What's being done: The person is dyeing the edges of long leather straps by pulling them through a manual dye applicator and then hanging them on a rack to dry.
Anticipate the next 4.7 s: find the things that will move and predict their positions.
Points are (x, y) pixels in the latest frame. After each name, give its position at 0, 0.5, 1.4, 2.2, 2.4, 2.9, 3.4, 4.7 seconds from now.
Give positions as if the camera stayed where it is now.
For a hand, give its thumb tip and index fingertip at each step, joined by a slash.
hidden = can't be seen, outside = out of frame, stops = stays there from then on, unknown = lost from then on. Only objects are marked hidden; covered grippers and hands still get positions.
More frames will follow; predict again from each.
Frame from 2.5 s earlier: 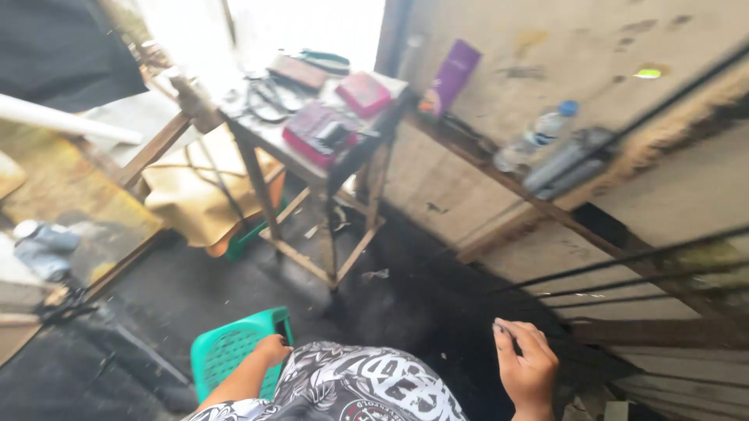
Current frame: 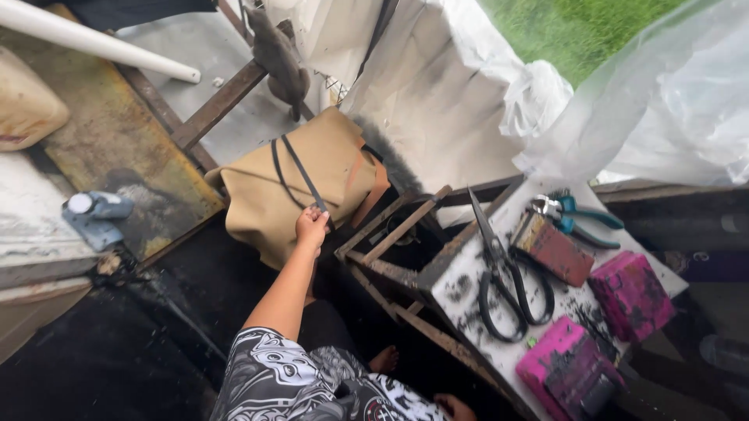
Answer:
long black leather strap: (307, 181) outside outside outside outside outside outside outside
left hand: (328, 212)/(318, 207) (330, 299)/(339, 277) (363, 262)/(366, 242) (416, 230)/(412, 249) (484, 309)/(482, 291) (540, 338)/(560, 335) (532, 309)/(540, 312) (617, 416)/(616, 420)
right hand: (434, 409)/(433, 392) (393, 389)/(398, 336) outside outside outside outside outside outside

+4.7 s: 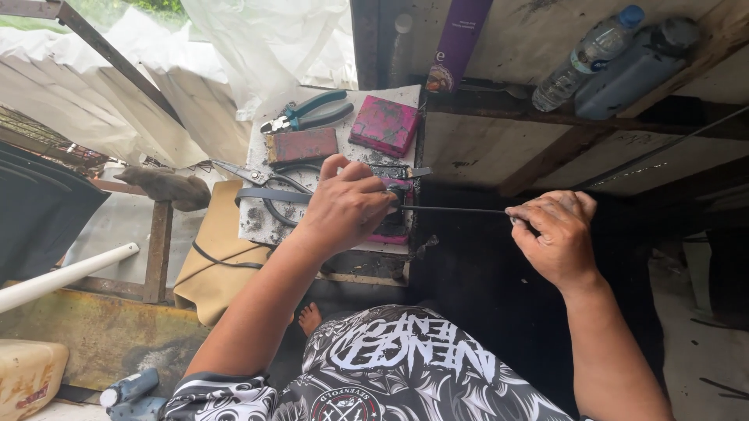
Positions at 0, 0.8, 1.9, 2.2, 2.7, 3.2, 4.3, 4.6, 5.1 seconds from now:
long black leather strap: (410, 207) (361, 201) (370, 206) (409, 210) (440, 213) (429, 228) (346, 214) (350, 209) (359, 206)
left hand: (389, 204)/(384, 207) (346, 208)/(349, 192) (314, 199)/(314, 202) (352, 204)/(351, 207) (397, 209)/(392, 210) (387, 223)/(387, 213) (282, 244)/(268, 224) (253, 250)/(237, 234) (265, 201)/(277, 191)
right hand: (519, 216)/(512, 214) (432, 202)/(419, 201) (466, 210)/(451, 211) (508, 217)/(491, 216) (548, 227)/(534, 223) (523, 233)/(499, 227) (486, 236)/(464, 226) (481, 221)/(462, 214) (480, 210)/(461, 206)

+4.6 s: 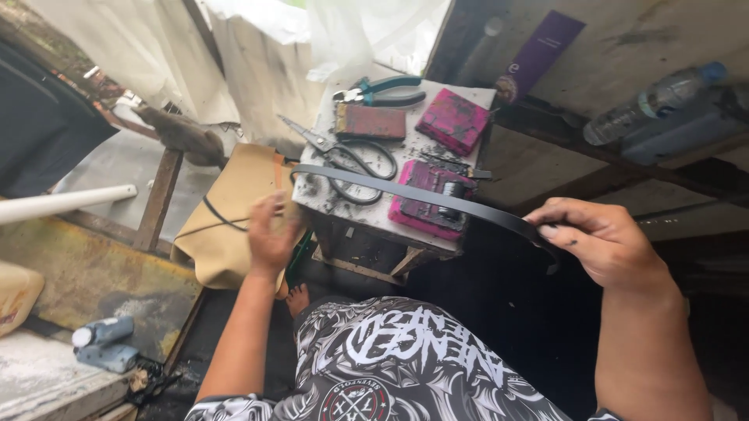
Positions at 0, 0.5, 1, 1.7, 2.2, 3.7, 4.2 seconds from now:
long black leather strap: (415, 194) (425, 193) (428, 193) (432, 190) (421, 186) (497, 223) (470, 208)
left hand: (294, 215)/(283, 195) (331, 168)/(343, 161) (344, 166)/(344, 159) (360, 166)/(362, 153) (353, 164)/(355, 161) (462, 195)/(457, 189) (427, 185)/(432, 176)
right hand: (550, 233)/(531, 222) (546, 222)/(526, 215) (548, 218)/(526, 214) (524, 221)/(511, 212) (501, 209)/(490, 207) (576, 260)/(559, 251) (535, 235)/(520, 226)

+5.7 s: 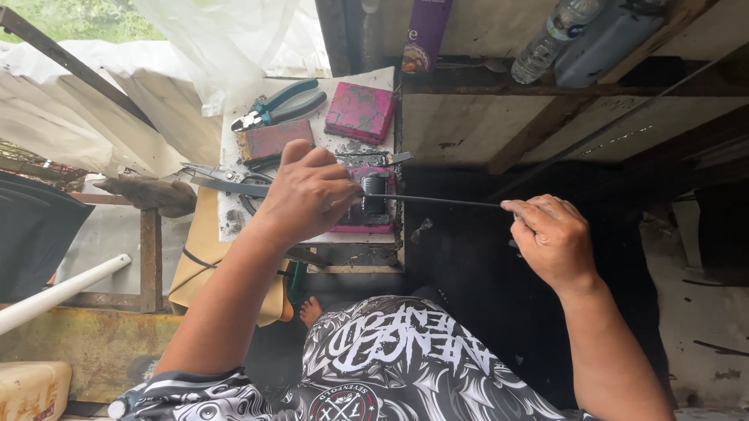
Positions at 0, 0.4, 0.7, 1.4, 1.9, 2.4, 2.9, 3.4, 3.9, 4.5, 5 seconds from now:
long black leather strap: (421, 200) (439, 205) (434, 208) (379, 200) (334, 189) (367, 197) (427, 198) (436, 210) (388, 205) (314, 197) (348, 198)
left hand: (353, 194)/(351, 198) (375, 197)/(368, 190) (369, 199)/(366, 190) (321, 193)/(321, 180) (273, 190)/(274, 187) (313, 193)/(311, 197) (375, 198)/(373, 198) (398, 199)/(395, 195) (335, 199)/(343, 182) (237, 194)/(234, 189) (269, 190)/(268, 193)
right hand: (524, 209)/(507, 208) (537, 222)/(524, 214) (535, 223)/(516, 214) (456, 211)/(438, 201) (400, 193)/(388, 193) (433, 198)/(420, 200) (497, 199)/(482, 199) (505, 209)/(487, 205) (451, 207)/(431, 202) (407, 201)/(388, 198) (440, 198)/(423, 198)

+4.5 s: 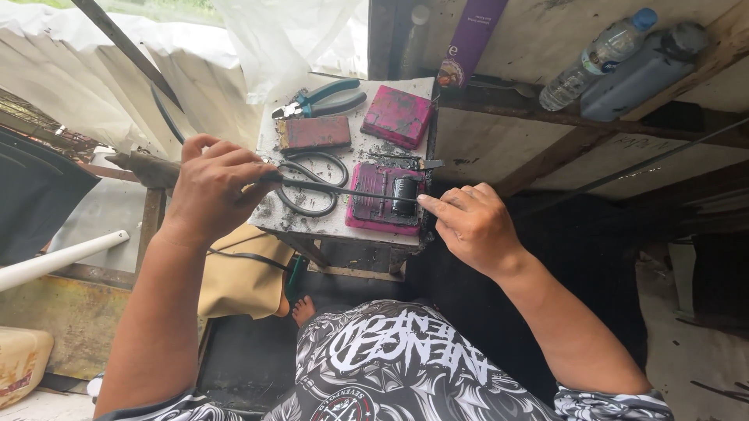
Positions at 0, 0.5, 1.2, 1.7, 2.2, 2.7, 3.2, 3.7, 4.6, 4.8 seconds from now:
long black leather strap: (351, 192) (382, 196) (463, 209) (476, 211) (469, 215) (471, 215) (464, 219) (473, 224) (458, 224) (456, 225)
long black leather strap: (661, 157) (661, 157) (661, 157) (661, 157) (661, 157) (661, 157) (661, 157) outside outside outside
left hand: (276, 180)/(275, 174) (307, 180)/(306, 183) (390, 196)/(388, 198) (407, 197)/(409, 191) (413, 201)/(421, 191) (447, 209)/(445, 196) (450, 210)/(452, 200) (454, 217)/(446, 200) (434, 216)/(424, 211) (431, 215)/(421, 209)
right hand: (439, 207)/(422, 202) (471, 208)/(455, 205) (555, 228)/(536, 223) (559, 233)/(548, 224) (543, 225)/(527, 219) (523, 224)/(504, 218) (504, 220)/(481, 219) unknown

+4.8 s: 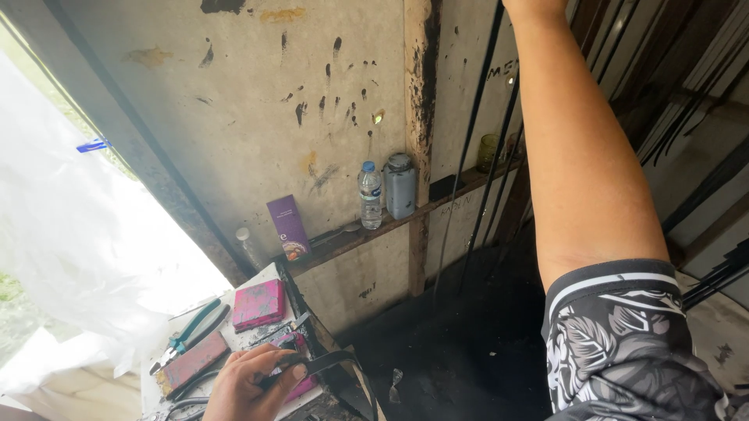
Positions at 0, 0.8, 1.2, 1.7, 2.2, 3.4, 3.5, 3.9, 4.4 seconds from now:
long black leather strap: (331, 359) (321, 363) (318, 362) (268, 370) (226, 388) (266, 378) (273, 373) (310, 350) (343, 333)
long black leather strap: (466, 146) (440, 218) (440, 218) (440, 218) hidden hidden hidden hidden hidden
left hand: (304, 367)/(300, 367) (303, 370)/(299, 358) (300, 363)/(301, 355) (218, 398)/(222, 383) outside outside/(187, 420) (194, 419)/(195, 417) (234, 395)/(230, 398) (279, 370)/(273, 375)
right hand: (457, 113)/(455, 108) (395, 180)/(387, 176) (339, 341)/(328, 355) (323, 341)/(309, 347) (310, 341)/(300, 345) (345, 326)/(334, 334) (352, 321)/(342, 330) (381, 307)/(371, 312) (413, 294)/(401, 295)

